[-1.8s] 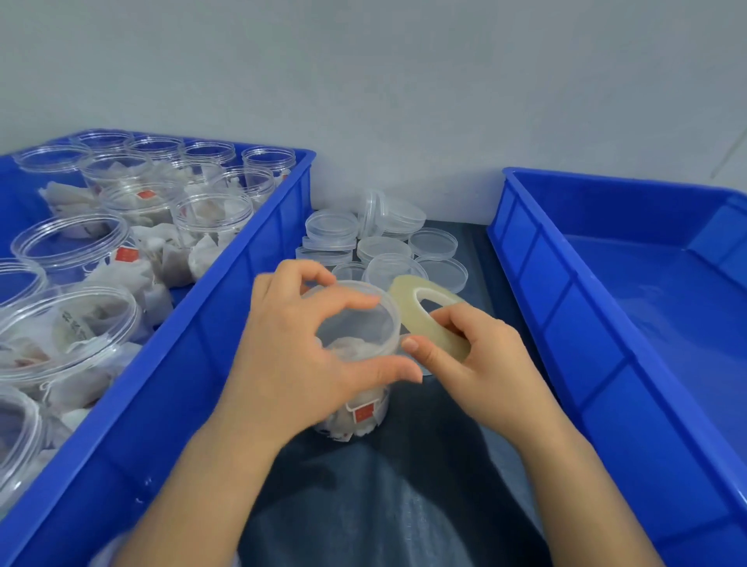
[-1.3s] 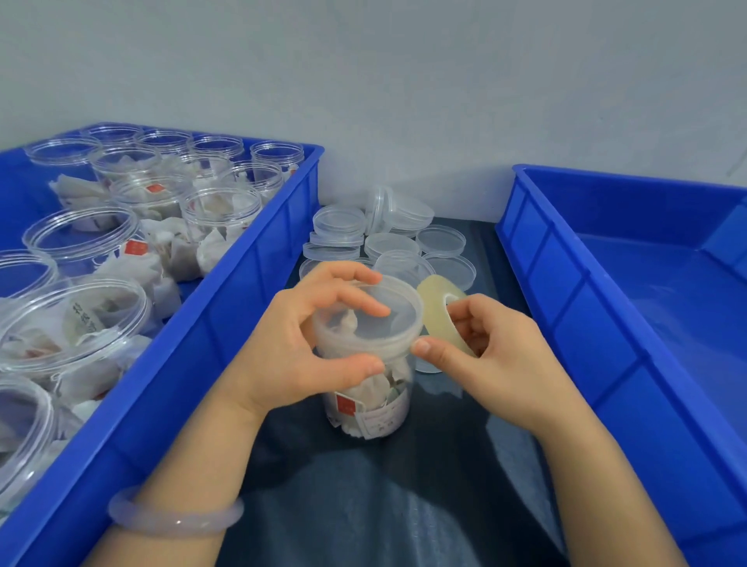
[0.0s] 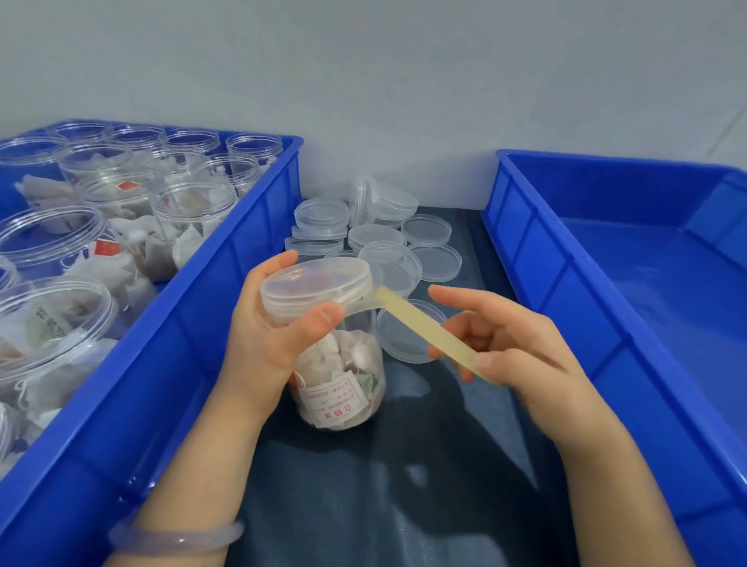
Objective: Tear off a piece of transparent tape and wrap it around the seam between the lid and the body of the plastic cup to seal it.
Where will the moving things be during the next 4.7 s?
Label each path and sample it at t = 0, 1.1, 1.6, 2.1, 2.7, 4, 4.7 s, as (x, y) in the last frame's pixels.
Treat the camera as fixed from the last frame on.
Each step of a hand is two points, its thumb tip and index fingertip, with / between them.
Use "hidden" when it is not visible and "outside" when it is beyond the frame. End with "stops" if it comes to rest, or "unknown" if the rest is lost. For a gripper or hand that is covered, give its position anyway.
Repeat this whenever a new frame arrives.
clear lidded plastic cup with sachets: (330, 347) (347, 368) (338, 348) (350, 347) (345, 361) (326, 352) (330, 345)
roll of transparent tape: (434, 334) (449, 322) (464, 309) (431, 316) (430, 353) (470, 398) (477, 358)
left hand: (333, 318)/(304, 256) (348, 342)/(336, 272) (361, 336)/(311, 251) (396, 340)/(405, 244) (377, 330)/(388, 310) (390, 380)/(384, 334) (386, 396)/(399, 270)
right hand: (471, 364)/(428, 297) (416, 340)/(441, 327) (444, 305)/(436, 272) (401, 327)/(391, 330) (402, 362)/(399, 365) (436, 462)/(443, 373) (443, 386)/(459, 381)

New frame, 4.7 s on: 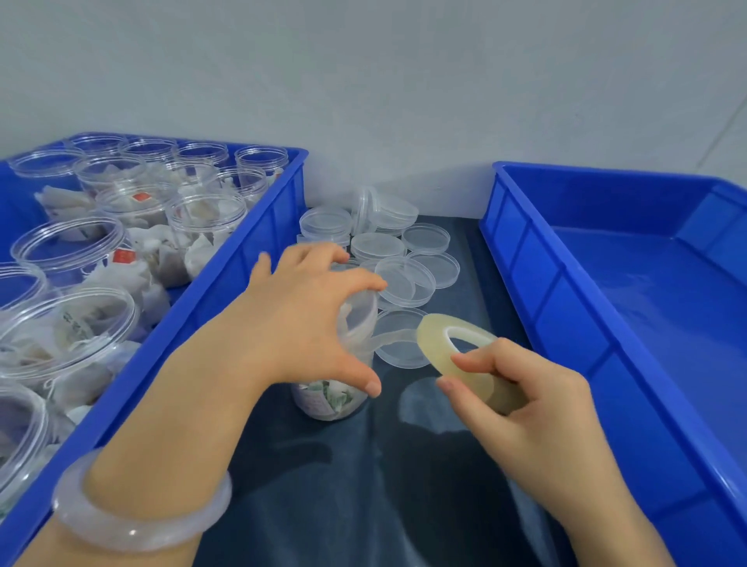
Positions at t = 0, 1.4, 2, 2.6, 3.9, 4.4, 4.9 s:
roll of transparent tape: (470, 360) (417, 316) (420, 341) (433, 323) (424, 327) (415, 331) (458, 333)
left hand: (387, 395)/(399, 279) (395, 360)/(408, 296) (406, 341)/(397, 295) (406, 372)/(409, 299) (387, 349)/(396, 295) (380, 350)/(403, 297) (375, 358)/(410, 303)
right hand: (439, 386)/(454, 381) (386, 332)/(400, 319) (390, 371)/(396, 308) (407, 345)/(398, 303) (392, 333)/(389, 306) (386, 345)/(371, 295) (419, 353)/(411, 299)

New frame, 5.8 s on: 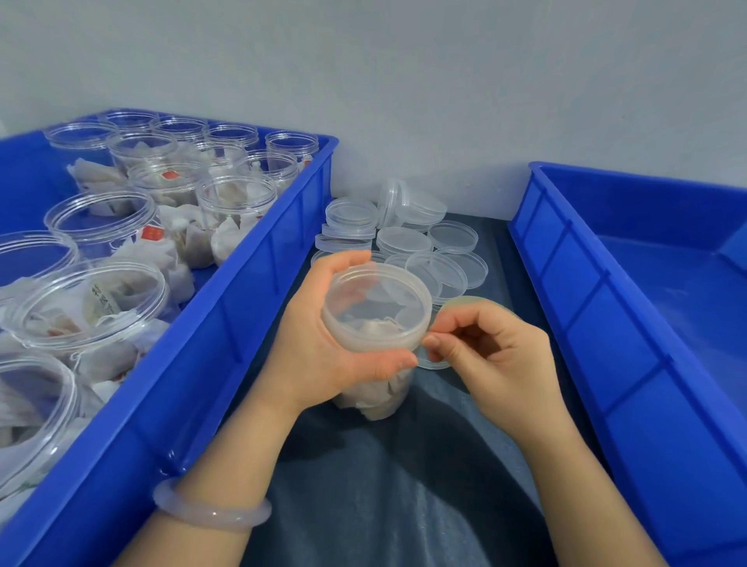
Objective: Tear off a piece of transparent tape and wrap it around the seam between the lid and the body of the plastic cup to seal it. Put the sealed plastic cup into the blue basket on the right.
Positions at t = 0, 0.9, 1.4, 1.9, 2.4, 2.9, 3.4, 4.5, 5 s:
clear lidded plastic cup with sachets: (376, 339) (377, 340) (386, 342) (400, 344) (408, 341) (399, 350) (620, 253) (644, 262) (612, 242)
left hand: (415, 366)/(375, 258) (409, 366)/(375, 290) (383, 337)/(385, 280) (381, 338)/(365, 283) (366, 243)/(398, 248) (373, 261)/(400, 260) (479, 102)/(529, 126) (644, 310)/(583, 232) (633, 323)/(589, 237)
right hand: (421, 342)/(431, 339) (431, 337)/(426, 288) (407, 353)/(417, 288) (423, 361)/(427, 299) (486, 271)/(424, 253) (462, 279)/(419, 272) (575, 174)/(565, 99) (603, 255)/(651, 227) (577, 233)/(623, 206)

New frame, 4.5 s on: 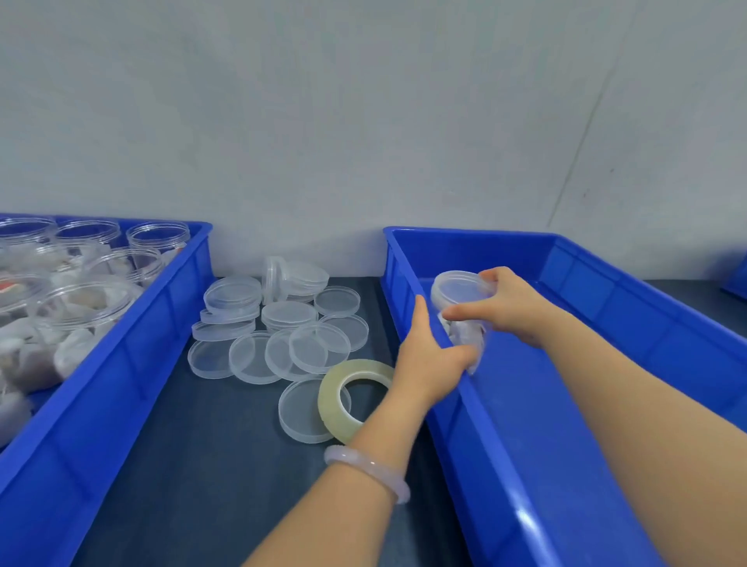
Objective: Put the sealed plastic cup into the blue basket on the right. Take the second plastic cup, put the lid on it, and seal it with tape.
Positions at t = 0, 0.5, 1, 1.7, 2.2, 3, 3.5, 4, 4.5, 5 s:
clear lidded plastic cup with sachets: (462, 318) (445, 301) (422, 260) (416, 249) (426, 255) (404, 257) stops
clear plastic cup with sachets: (86, 331) (86, 331) (86, 331) (86, 331) (86, 331) (64, 324) (235, 370) (242, 415) (246, 412) (253, 412)
round translucent plastic lid: (319, 347) (319, 347) (319, 347) (319, 347) (319, 347) (319, 347) (317, 344) (315, 340) (276, 337) (241, 367)
left hand: (473, 355)/(426, 294) (466, 368)/(429, 299) (451, 323)/(428, 287) (409, 263)/(406, 236) (348, 235)/(342, 212) (49, 312)/(47, 302) (216, 284)/(218, 284) (192, 344)/(227, 335) (183, 342)/(225, 323) (198, 346)/(242, 335)
right hand: (441, 312)/(475, 281) (426, 292)/(458, 264) (415, 251)/(425, 240) (426, 250)/(423, 237) (394, 236)/(381, 223) (63, 299)/(55, 305) (239, 354)/(233, 355) (293, 366)/(300, 359) (302, 295)/(280, 312) (217, 362)/(200, 339)

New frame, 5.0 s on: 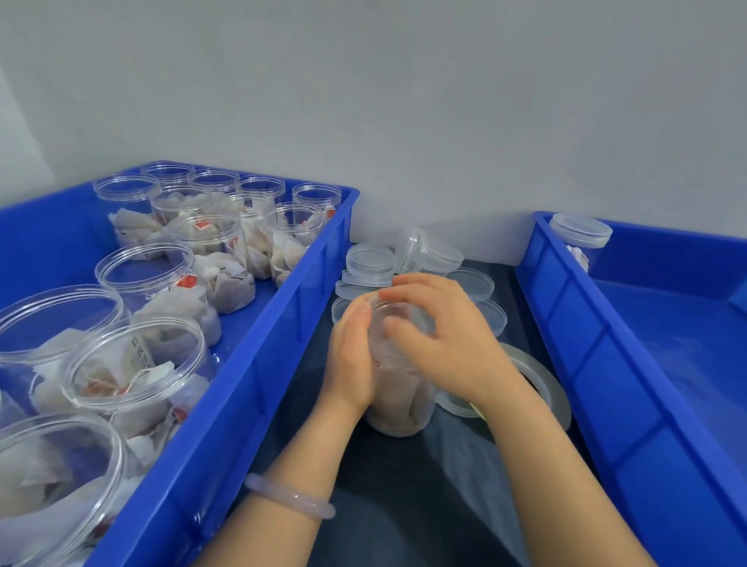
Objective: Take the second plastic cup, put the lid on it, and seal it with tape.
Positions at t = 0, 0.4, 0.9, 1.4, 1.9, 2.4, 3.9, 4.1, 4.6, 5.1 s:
roll of transparent tape: (522, 389) (522, 389) (522, 389) (522, 389) (522, 389) (522, 389) (477, 334) (475, 338) (479, 332) (481, 332)
clear plastic cup with sachets: (399, 374) (401, 374) (399, 377) (406, 383) (405, 405) (398, 389) (405, 357) stops
round translucent plastic lid: (404, 327) (401, 324) (399, 330) (406, 339) (406, 361) (399, 338) (402, 315) stops
left hand: (369, 298)/(399, 297) (346, 298)/(404, 304) (344, 295)/(402, 317) (355, 300)/(411, 320) (348, 303)/(429, 329) (326, 294)/(411, 318) (469, 348)/(463, 319) (468, 349)/(450, 322) (451, 346)/(436, 334) (451, 343)/(441, 335)
right hand: (385, 318)/(370, 292) (368, 360)/(372, 294) (367, 368)/(369, 305) (378, 388)/(392, 321) (394, 404)/(363, 333) (359, 372)/(368, 280) (475, 365)/(451, 341) (475, 365)/(455, 339) (461, 376)/(454, 344) (458, 374)/(452, 343)

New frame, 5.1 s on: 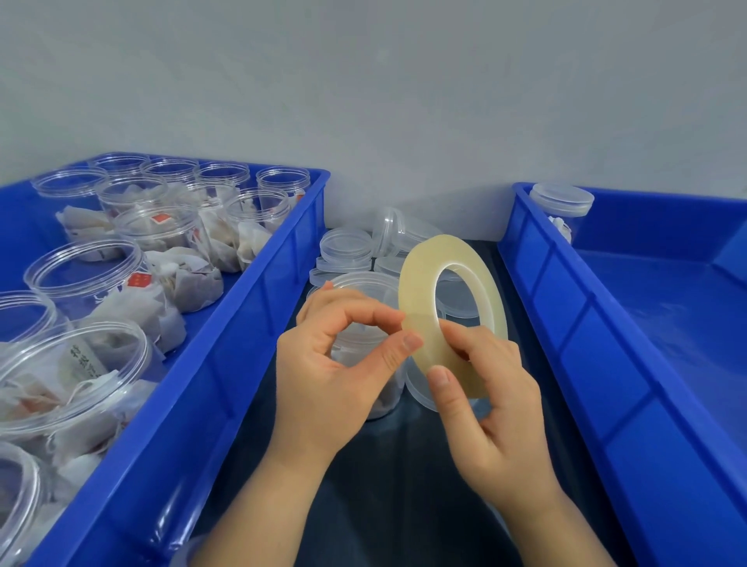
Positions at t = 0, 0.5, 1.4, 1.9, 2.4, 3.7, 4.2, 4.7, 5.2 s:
roll of transparent tape: (453, 313) (442, 318) (449, 317) (442, 318) (445, 317) (447, 322) (437, 329) (442, 327) (443, 326)
left hand: (420, 328)/(408, 320) (414, 341)/(394, 348) (416, 340)/(405, 334) (405, 343)/(391, 339) (398, 350)/(391, 341) (410, 346)/(404, 328) (394, 356)/(388, 351) (397, 343)/(396, 312) (391, 354)/(388, 349)
right hand: (430, 361)/(422, 327) (425, 370)/(416, 336) (424, 366)/(415, 332) (416, 375)/(407, 338) (411, 379)/(405, 346) (416, 375)/(409, 345) (408, 384)/(401, 355) (416, 374)/(407, 345) (411, 382)/(407, 354)

